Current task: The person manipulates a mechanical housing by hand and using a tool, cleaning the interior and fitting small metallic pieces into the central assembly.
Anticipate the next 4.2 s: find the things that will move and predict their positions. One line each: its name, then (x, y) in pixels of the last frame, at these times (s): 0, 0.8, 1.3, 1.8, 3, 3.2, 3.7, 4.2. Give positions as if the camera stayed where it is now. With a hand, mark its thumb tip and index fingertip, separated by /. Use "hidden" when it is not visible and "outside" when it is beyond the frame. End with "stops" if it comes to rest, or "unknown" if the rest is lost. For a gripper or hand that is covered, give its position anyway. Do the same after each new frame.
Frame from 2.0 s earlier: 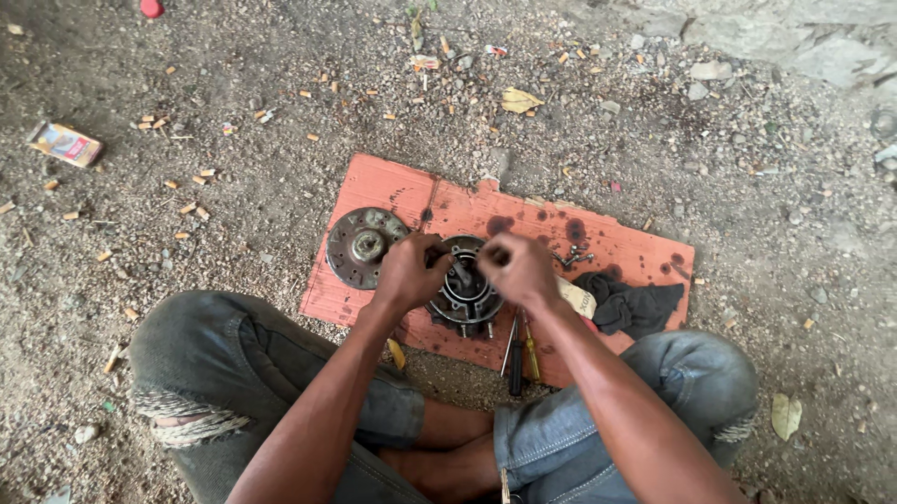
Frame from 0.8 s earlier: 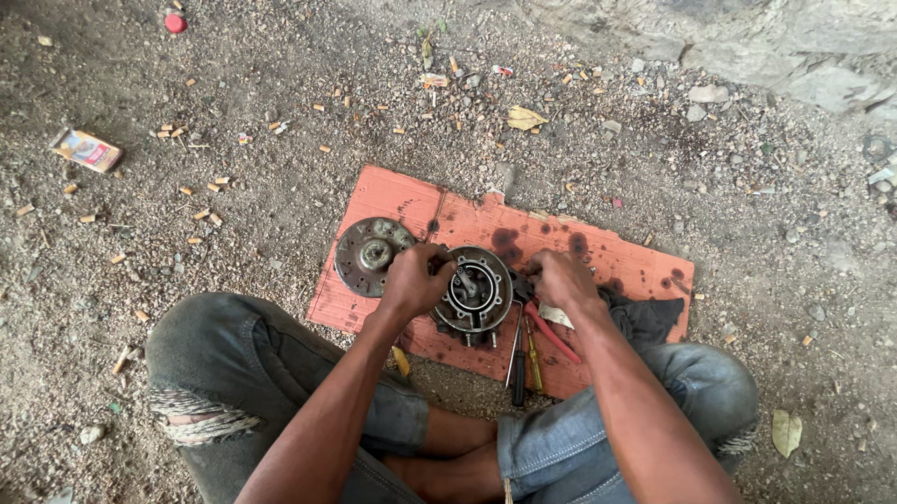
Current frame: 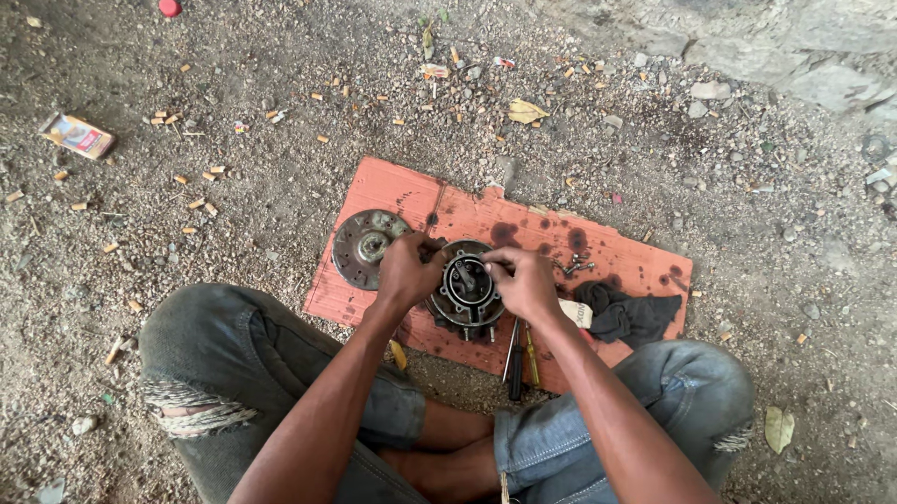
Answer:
right hand: (488, 270)/(482, 263) (463, 281)/(462, 271) (488, 283)/(465, 246) (478, 270)/(464, 249) (483, 286)/(462, 244) (480, 286)/(463, 242) (470, 285)/(460, 241) (529, 338)/(542, 330)

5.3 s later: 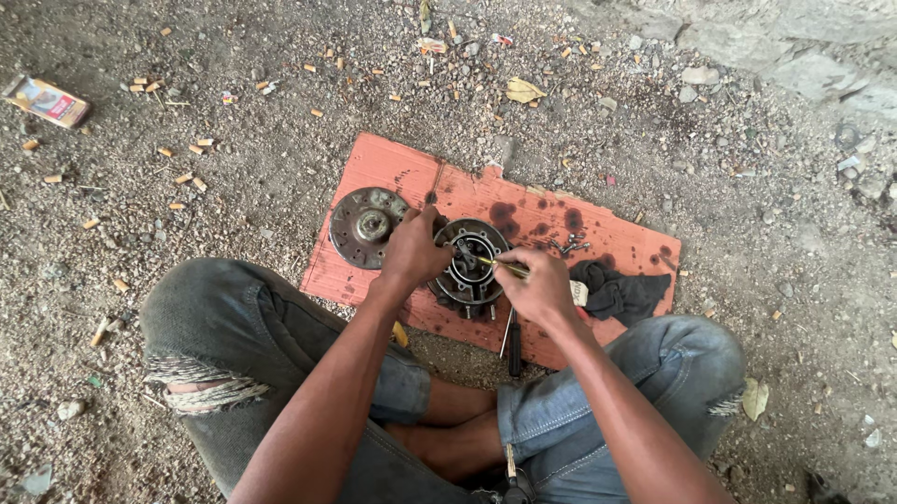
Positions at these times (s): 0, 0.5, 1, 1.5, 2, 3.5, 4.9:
yellow-handled screwdriver: (503, 265) (499, 265) (486, 230) stops
right hand: (502, 270)/(499, 263) (499, 273)/(498, 264) (481, 241)/(488, 209) (490, 230)/(492, 213) (487, 231)/(492, 225) (474, 240)/(492, 243) (480, 233)/(494, 236)

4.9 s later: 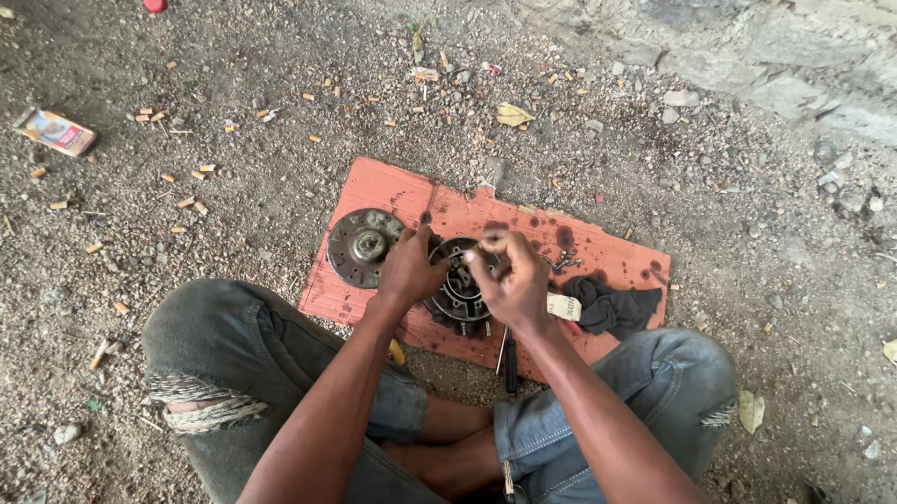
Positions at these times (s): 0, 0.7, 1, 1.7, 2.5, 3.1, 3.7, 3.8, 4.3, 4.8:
right hand: (472, 253)/(485, 255) (472, 254)/(483, 255) (462, 255)/(478, 255) (469, 259)/(486, 255) (467, 254)/(481, 259) (467, 262)/(487, 270) (469, 263)/(487, 262) (472, 265)/(484, 267) (473, 255)/(486, 257) (481, 271)/(493, 274)

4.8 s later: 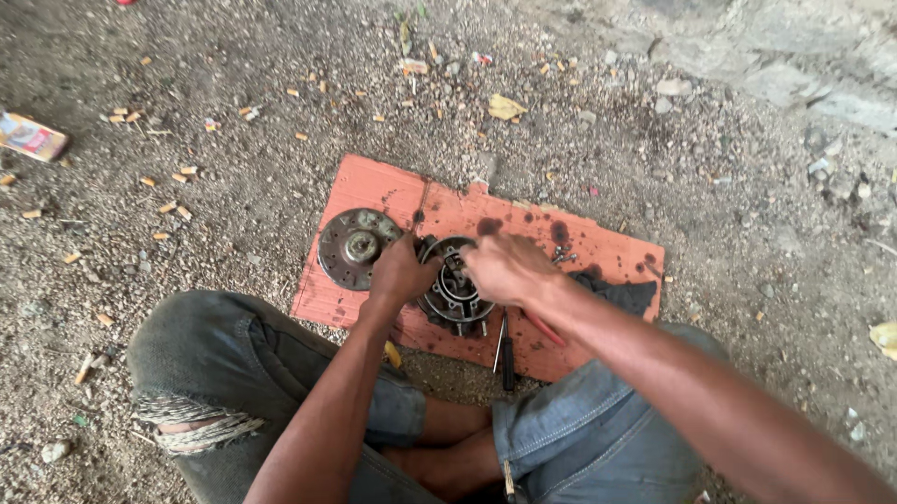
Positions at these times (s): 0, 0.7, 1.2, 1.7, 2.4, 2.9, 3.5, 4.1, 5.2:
yellow-handled screwdriver: (465, 253) hidden hidden hidden hidden hidden (498, 275) (490, 272) hidden
left hand: (439, 263)/(419, 251) (437, 264)/(419, 254) (439, 265)/(426, 258) (440, 271)/(428, 258) (434, 269)/(422, 259) (432, 272)/(425, 260) (457, 281)/(411, 239) (459, 278)/(406, 235) (462, 277)/(429, 231)
right hand: (473, 268)/(486, 271) (493, 272)/(492, 276) (492, 281)/(493, 279) (478, 280)/(481, 284) (493, 273)/(491, 279) (479, 284)/(485, 287) (487, 279)/(487, 269) (481, 278)/(481, 272) (476, 254)/(473, 237)

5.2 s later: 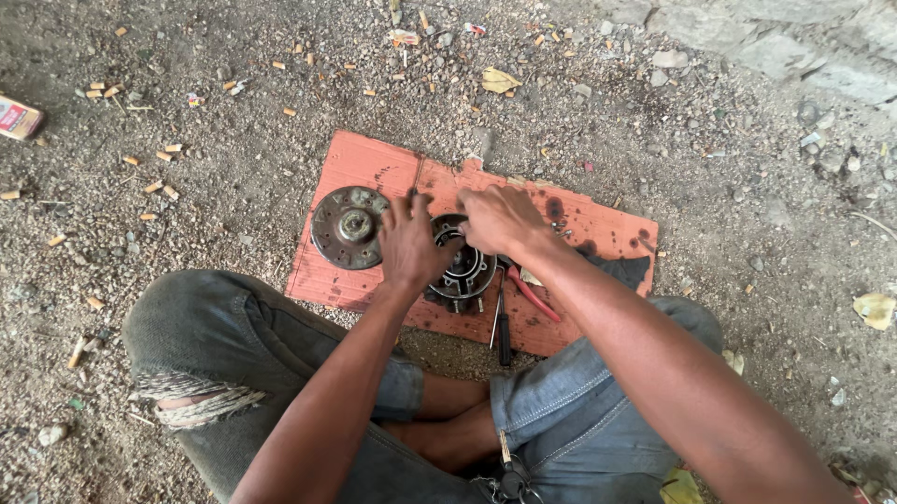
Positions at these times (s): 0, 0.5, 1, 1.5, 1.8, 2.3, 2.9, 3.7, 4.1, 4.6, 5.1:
yellow-handled screwdriver: hidden hidden (501, 222) (497, 219) (490, 219) (482, 219) stops
left hand: (459, 249)/(425, 204) (461, 245)/(464, 236) (470, 234)/(487, 218) (477, 237)/(477, 218) (475, 233)/(474, 217) (474, 238)/(472, 220) (476, 241)/(470, 220) (476, 241)/(470, 221) (479, 239)/(470, 221) (480, 247)/(471, 219) (467, 237)/(467, 221)
right hand: (473, 225)/(470, 208) (451, 206)/(461, 169) (491, 221)/(502, 198) (488, 219)/(497, 209) (483, 222)/(496, 205) (485, 213)/(496, 212) (476, 218)/(502, 216) (483, 214)/(508, 233) (483, 219)/(503, 216) (483, 218)/(509, 217) (486, 219)/(494, 211)

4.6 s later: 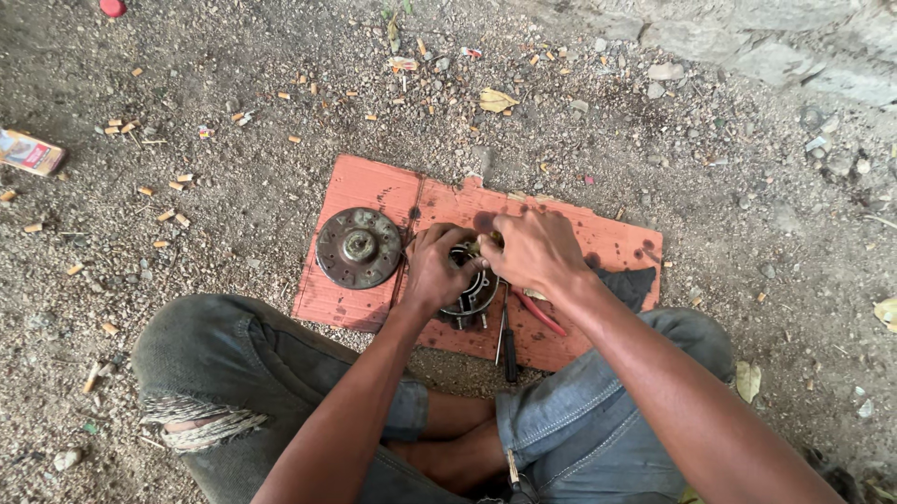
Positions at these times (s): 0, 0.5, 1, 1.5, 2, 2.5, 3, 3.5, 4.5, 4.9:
yellow-handled screwdriver: (485, 242) (479, 244) (473, 251) hidden hidden hidden (473, 266) (462, 265) (479, 268) (507, 275)
left hand: (480, 267)/(470, 240) (467, 257)/(467, 242) (467, 261)/(471, 248) (459, 270)/(441, 234) (456, 263)/(452, 238) (457, 262)/(456, 239) (469, 271)/(459, 245) (463, 270)/(450, 241) (451, 264)/(449, 239) (453, 258)/(447, 241)
right hand: (481, 239)/(507, 237) (483, 240)/(492, 232) (479, 237)/(505, 254) (487, 253)/(492, 256) (492, 254)/(488, 260) (484, 258)/(484, 259) (483, 267)/(487, 269) (499, 256)/(488, 256) (485, 272)/(487, 272) (491, 283)/(493, 266)

